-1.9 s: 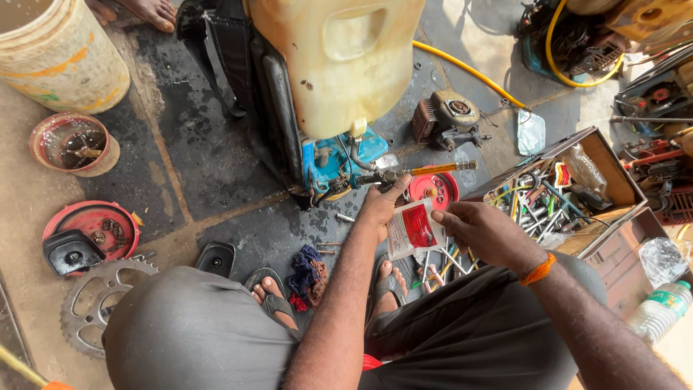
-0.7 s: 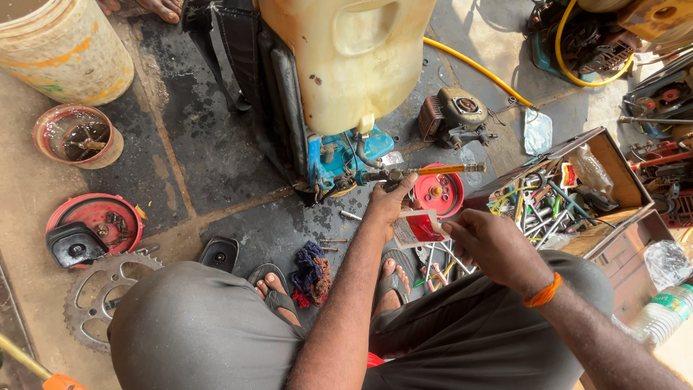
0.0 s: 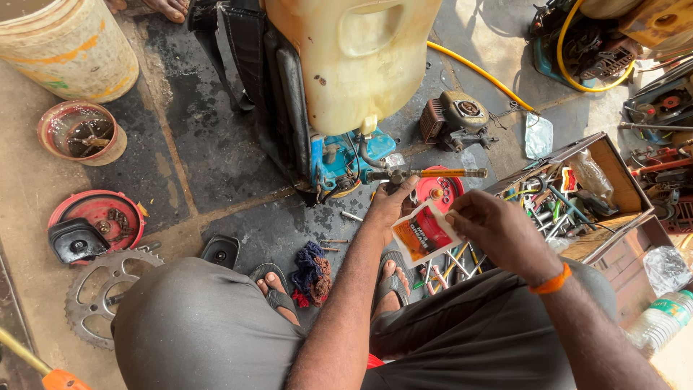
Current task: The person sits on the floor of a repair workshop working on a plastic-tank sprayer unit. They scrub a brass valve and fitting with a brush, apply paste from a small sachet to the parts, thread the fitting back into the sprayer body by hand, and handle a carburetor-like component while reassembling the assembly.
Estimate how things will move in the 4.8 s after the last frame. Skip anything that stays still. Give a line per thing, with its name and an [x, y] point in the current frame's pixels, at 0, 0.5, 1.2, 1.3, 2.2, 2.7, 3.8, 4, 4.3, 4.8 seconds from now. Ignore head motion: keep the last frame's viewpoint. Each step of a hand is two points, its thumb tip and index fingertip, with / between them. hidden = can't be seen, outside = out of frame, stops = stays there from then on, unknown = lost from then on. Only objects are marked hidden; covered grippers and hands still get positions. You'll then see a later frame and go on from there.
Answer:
red and white grease sachet: [423, 234] [409, 228] [403, 239] [402, 239] [408, 239] [482, 220] [415, 211] [509, 56] hidden hidden
left hand: [416, 179]/[408, 181] [418, 182]/[402, 186] [415, 193]/[399, 190] [416, 192]/[398, 188] [416, 187]/[405, 188] [398, 177]/[400, 189] [395, 162]/[399, 177] [396, 162]/[402, 179] [392, 165]/[396, 181] [393, 172]/[398, 188]
right hand: [455, 222]/[459, 220] [425, 202]/[432, 207] [410, 220]/[414, 210] [409, 223]/[412, 212] [432, 223]/[452, 224] [533, 191]/[520, 190] [410, 210]/[404, 210] [543, 46]/[523, 53] unknown

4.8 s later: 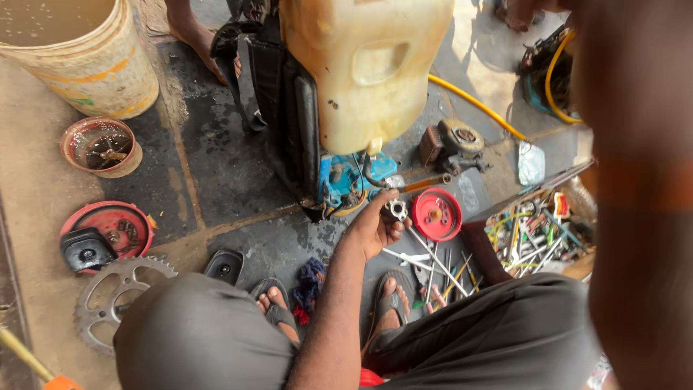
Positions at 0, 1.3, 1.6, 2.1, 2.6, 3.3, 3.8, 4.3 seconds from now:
left hand: [396, 191]/[400, 207] [394, 203]/[403, 209] [396, 202]/[407, 208] [398, 201]/[406, 208] [400, 200]/[408, 206] [406, 198]/[413, 202] [406, 186]/[418, 197] [409, 189]/[419, 199]
right hand: [524, 131]/[486, 93] [406, 223]/[408, 200] [404, 228]/[413, 199] [409, 223]/[413, 205] [411, 218]/[413, 200] [408, 222]/[413, 201] [401, 175]/[402, 143] outside

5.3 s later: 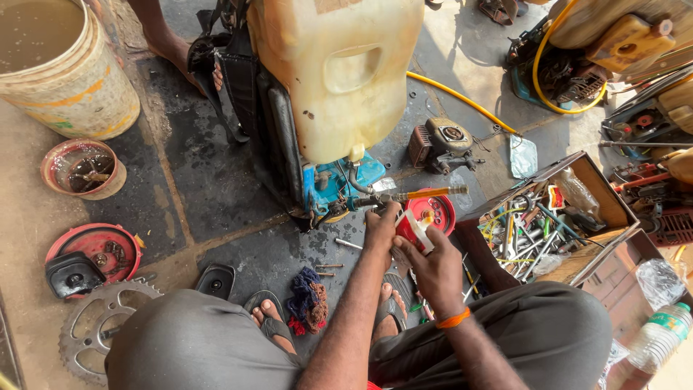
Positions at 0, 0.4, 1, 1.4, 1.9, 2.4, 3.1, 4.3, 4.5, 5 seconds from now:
right hand: [399, 241]/[417, 240] [401, 238]/[416, 240] [404, 244]/[410, 235] [403, 241]/[411, 236] [399, 239]/[405, 229] [400, 240]/[407, 235] [404, 242]/[417, 235] [419, 237]/[427, 190] [418, 236]/[421, 204] [420, 236]/[431, 219]

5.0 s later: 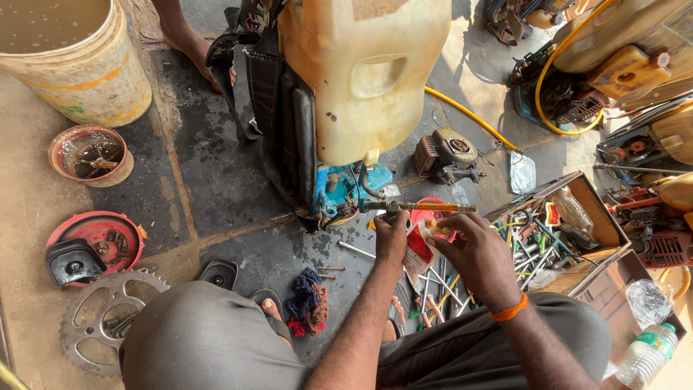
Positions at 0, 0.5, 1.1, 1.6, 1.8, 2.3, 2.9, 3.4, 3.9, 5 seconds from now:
red and white grease sachet: [418, 248] [418, 248] [334, 294] stops
left hand: [405, 208]/[395, 213] [408, 203]/[400, 208] [399, 208]/[406, 214] [406, 202]/[412, 212] [408, 202]/[411, 213] [406, 205]/[412, 217] [406, 204]/[411, 216] [406, 202]/[408, 215] stops
right hand: [430, 242]/[441, 226] [432, 253]/[456, 226] [399, 287]/[402, 262] [413, 252]/[412, 216] [414, 253]/[412, 220] [410, 252]/[404, 226] [420, 239]/[416, 222] [408, 261]/[410, 221] [415, 251]/[401, 222] [421, 246]/[404, 232]

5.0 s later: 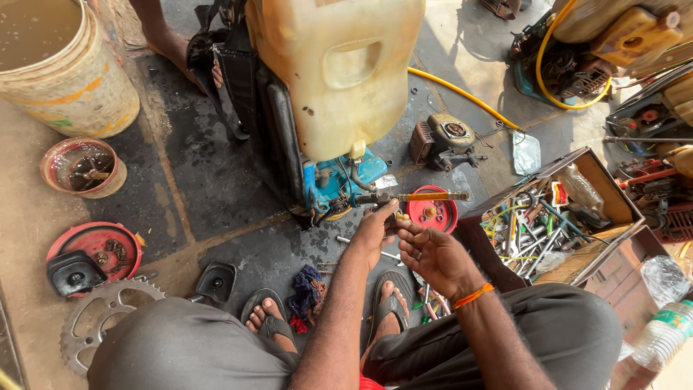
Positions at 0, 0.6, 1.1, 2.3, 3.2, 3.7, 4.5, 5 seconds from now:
left hand: [397, 196]/[397, 206] [398, 196]/[394, 203] [396, 195]/[395, 205] [392, 203]/[397, 216] [384, 204]/[394, 213] [388, 204]/[396, 214] [386, 201]/[396, 213] [382, 193]/[391, 207]
right hand: [417, 237]/[400, 223] [414, 251]/[410, 216] [412, 244]/[409, 214] [411, 239]/[398, 211] [407, 244]/[400, 212] [418, 242]/[404, 223] [411, 244]/[400, 218] [422, 245]/[394, 205]

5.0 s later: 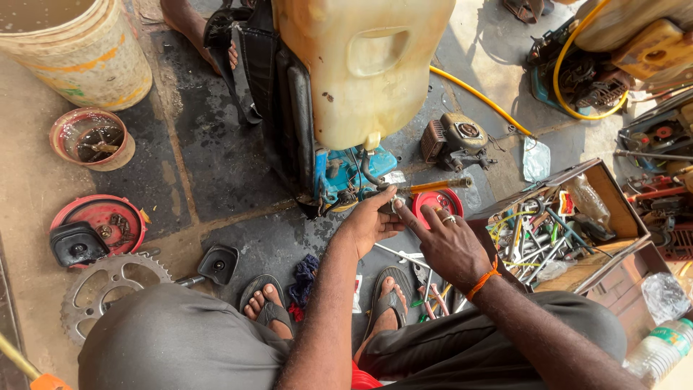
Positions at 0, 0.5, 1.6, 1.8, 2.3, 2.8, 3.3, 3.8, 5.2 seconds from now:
left hand: [392, 188]/[400, 202] [393, 191]/[402, 202] [386, 191]/[396, 203] [386, 192]/[396, 200] [390, 194]/[397, 204] [396, 198]/[403, 212] [389, 196]/[399, 208] [395, 199]/[400, 211] [378, 194]/[389, 205]
right hand: [428, 243]/[404, 200] [435, 232]/[410, 205] [427, 235]/[414, 206] [411, 238]/[406, 199] [413, 241]/[403, 209] [407, 241]/[396, 212] [429, 239]/[406, 204] [420, 235]/[402, 216] [429, 236]/[415, 216]

